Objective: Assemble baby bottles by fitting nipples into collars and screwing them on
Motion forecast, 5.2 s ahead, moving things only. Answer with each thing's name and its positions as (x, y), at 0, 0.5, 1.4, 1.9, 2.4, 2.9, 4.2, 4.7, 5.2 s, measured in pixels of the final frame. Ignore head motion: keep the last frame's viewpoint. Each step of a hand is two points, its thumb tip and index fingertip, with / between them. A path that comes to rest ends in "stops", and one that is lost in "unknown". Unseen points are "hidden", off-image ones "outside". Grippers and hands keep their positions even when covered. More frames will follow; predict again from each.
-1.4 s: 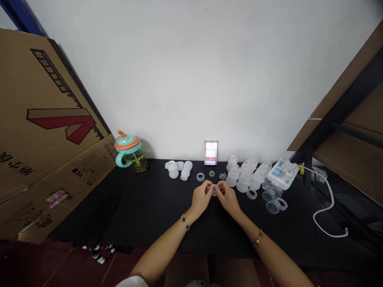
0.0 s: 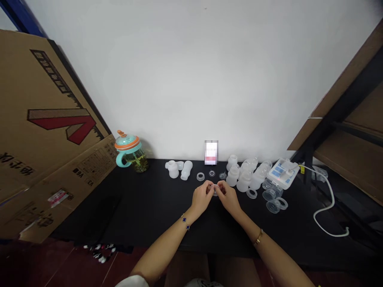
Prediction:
right hand: (216, 185)/(217, 189) (216, 186)/(213, 186) (215, 186)/(212, 185) (216, 188)/(213, 184) (216, 185)/(212, 185) (216, 185)/(212, 184) (216, 187)/(213, 183) (212, 191)/(212, 187) (216, 187)/(218, 177)

